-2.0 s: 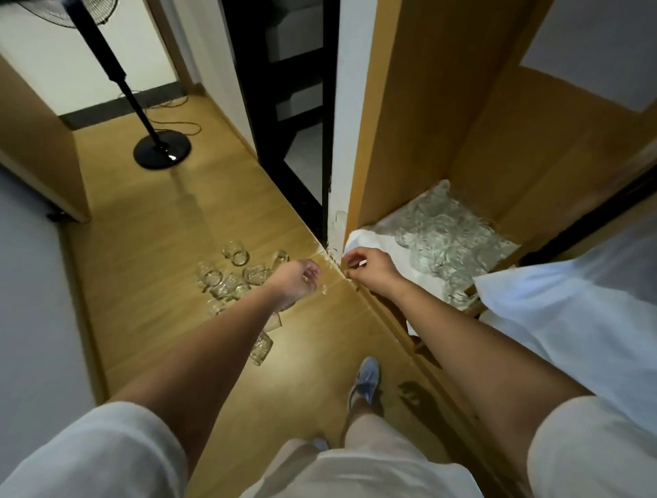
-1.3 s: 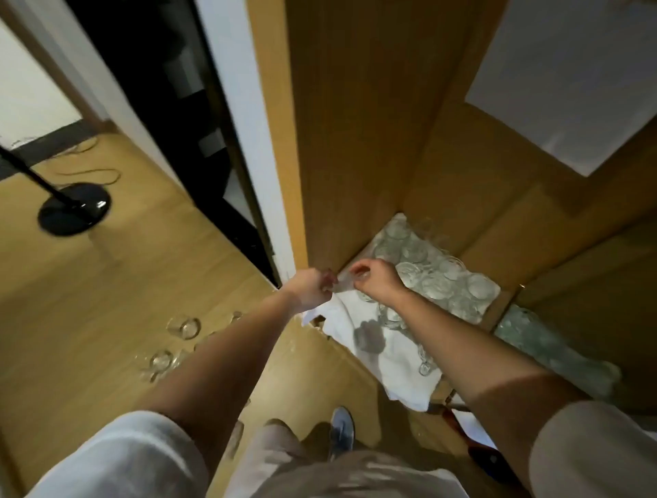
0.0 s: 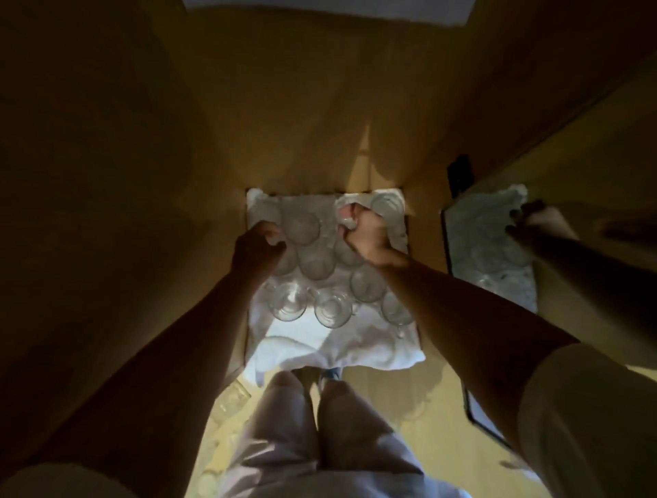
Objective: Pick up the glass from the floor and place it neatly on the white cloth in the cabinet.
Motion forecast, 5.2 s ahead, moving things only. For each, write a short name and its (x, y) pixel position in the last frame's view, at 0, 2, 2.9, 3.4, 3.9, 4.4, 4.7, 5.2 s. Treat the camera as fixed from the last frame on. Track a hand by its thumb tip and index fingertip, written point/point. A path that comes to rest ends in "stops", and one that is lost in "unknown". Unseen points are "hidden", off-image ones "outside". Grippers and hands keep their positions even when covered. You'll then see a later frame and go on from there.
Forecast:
clear smooth glass tumbler: (267, 219) (262, 186) (309, 450) outside outside outside outside outside
clear smooth glass tumbler: (352, 214) (322, 170) (440, 434) outside outside outside outside outside
left hand: (282, 241)/(279, 229) (263, 188)/(268, 200) (291, 455)/(302, 445) outside outside outside outside outside
right hand: (331, 218)/(333, 212) (344, 162)/(333, 178) (446, 434)/(430, 435) outside outside outside outside outside

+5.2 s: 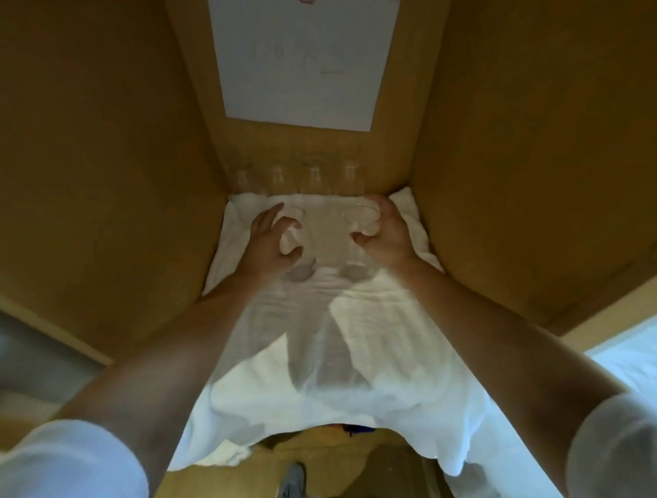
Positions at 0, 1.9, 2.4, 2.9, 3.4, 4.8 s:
clear smooth glass tumbler: (294, 244) (263, 220) (287, 245) (298, 235) (330, 219) (342, 206)
clear smooth glass tumbler: (359, 239) (364, 214) (350, 245) (352, 237) (398, 197) (387, 173)
left hand: (299, 252)/(297, 230) (277, 229)/(258, 201) (310, 279)/(277, 254) (312, 268)/(282, 242) (337, 251)/(313, 224) (348, 237)/(324, 210)
right hand: (349, 235)/(363, 203) (345, 228)/(374, 187) (333, 282)/(362, 243) (333, 267)/(363, 247) (371, 228)/(404, 216) (388, 234)/(404, 218)

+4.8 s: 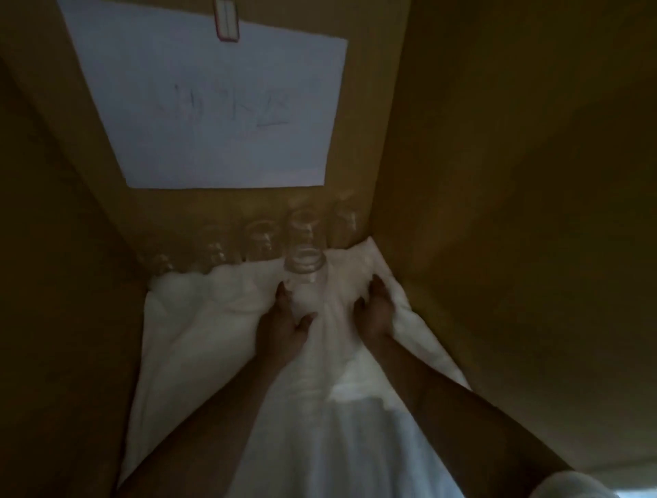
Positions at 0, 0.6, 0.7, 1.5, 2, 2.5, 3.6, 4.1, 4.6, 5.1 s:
clear smooth glass tumbler: (305, 279) (368, 265) (366, 266) (360, 256) stops
left hand: (316, 311)/(281, 279) (369, 302)/(342, 265) (367, 303)/(339, 268) (363, 319)/(332, 283) (306, 400)/(286, 364) outside outside outside outside outside
right hand: (362, 298)/(375, 274) (369, 339)/(373, 314) (367, 338)/(376, 311) (361, 333)/(374, 307) (344, 379)/(344, 345) outside outside outside outside outside

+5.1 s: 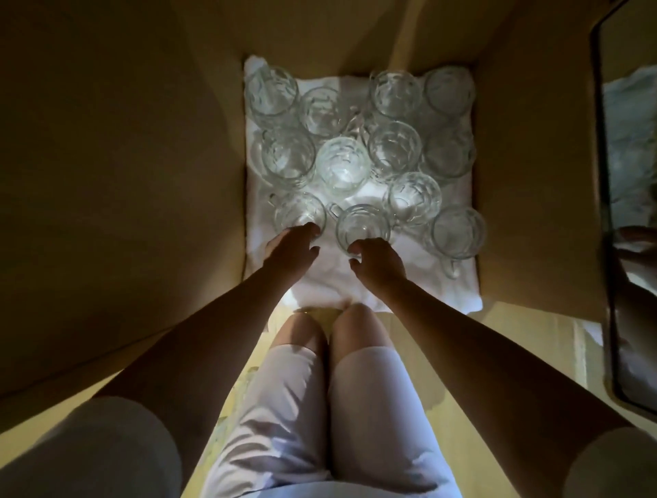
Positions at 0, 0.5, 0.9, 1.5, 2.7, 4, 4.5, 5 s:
dimpled glass mug with handle: (300, 216) (290, 262) (272, 279) (356, 385) hidden outside outside outside
dimpled glass mug with handle: (362, 228) (367, 247) (413, 267) (524, 468) hidden hidden hidden outside
left hand: (318, 243)/(317, 228) (298, 269)/(297, 269) (287, 307)/(272, 319) outside/(391, 493) unknown
right hand: (353, 257)/(348, 245) (364, 274)/(362, 279) (400, 303)/(398, 286) outside unknown

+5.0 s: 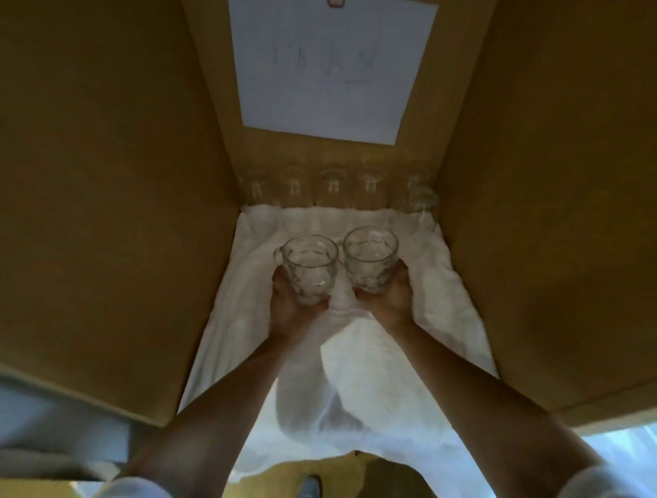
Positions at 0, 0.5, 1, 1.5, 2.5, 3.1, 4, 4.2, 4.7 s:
dimpled glass mug with handle: (310, 266) (276, 257) (276, 273) (277, 278) (263, 243) stops
dimpled glass mug with handle: (371, 259) (361, 245) (359, 255) (355, 263) (307, 241) (306, 244) (309, 244) (310, 243) (305, 236)
left hand: (332, 297)/(287, 266) (287, 279)/(258, 244) (296, 266)/(288, 212) (295, 284)/(247, 248) (283, 263)/(236, 227) (278, 257)/(242, 228) (273, 263)/(236, 232) stops
right hand: (346, 292)/(382, 263) (344, 286)/(369, 244) (341, 244)/(385, 200) (334, 261)/(367, 214) (299, 251)/(302, 206) (291, 247)/(292, 210) (306, 257)/(314, 205) (311, 258)/(309, 208) (325, 235)/(296, 196)

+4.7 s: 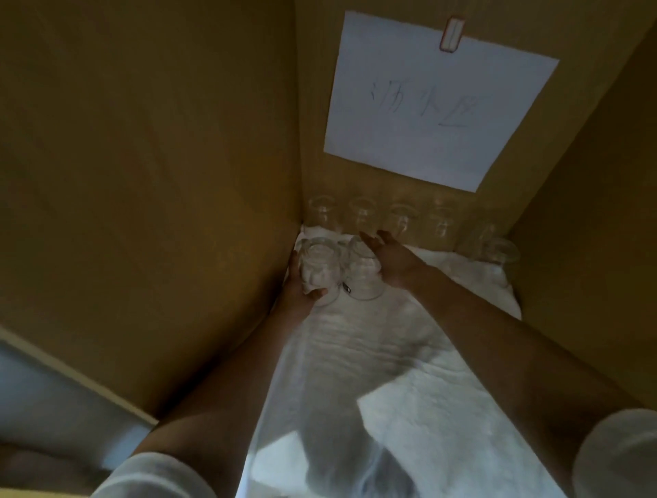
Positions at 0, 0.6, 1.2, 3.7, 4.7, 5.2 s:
left hand: (325, 294)/(299, 251) (330, 293)/(287, 282) (323, 357)/(316, 332) (337, 286)/(295, 261) (301, 438)/(306, 402) outside
right hand: (386, 271)/(363, 227) (372, 337)/(372, 311) (387, 363)/(383, 342) (345, 290)/(398, 261) (318, 405)/(322, 374) outside/(184, 497)

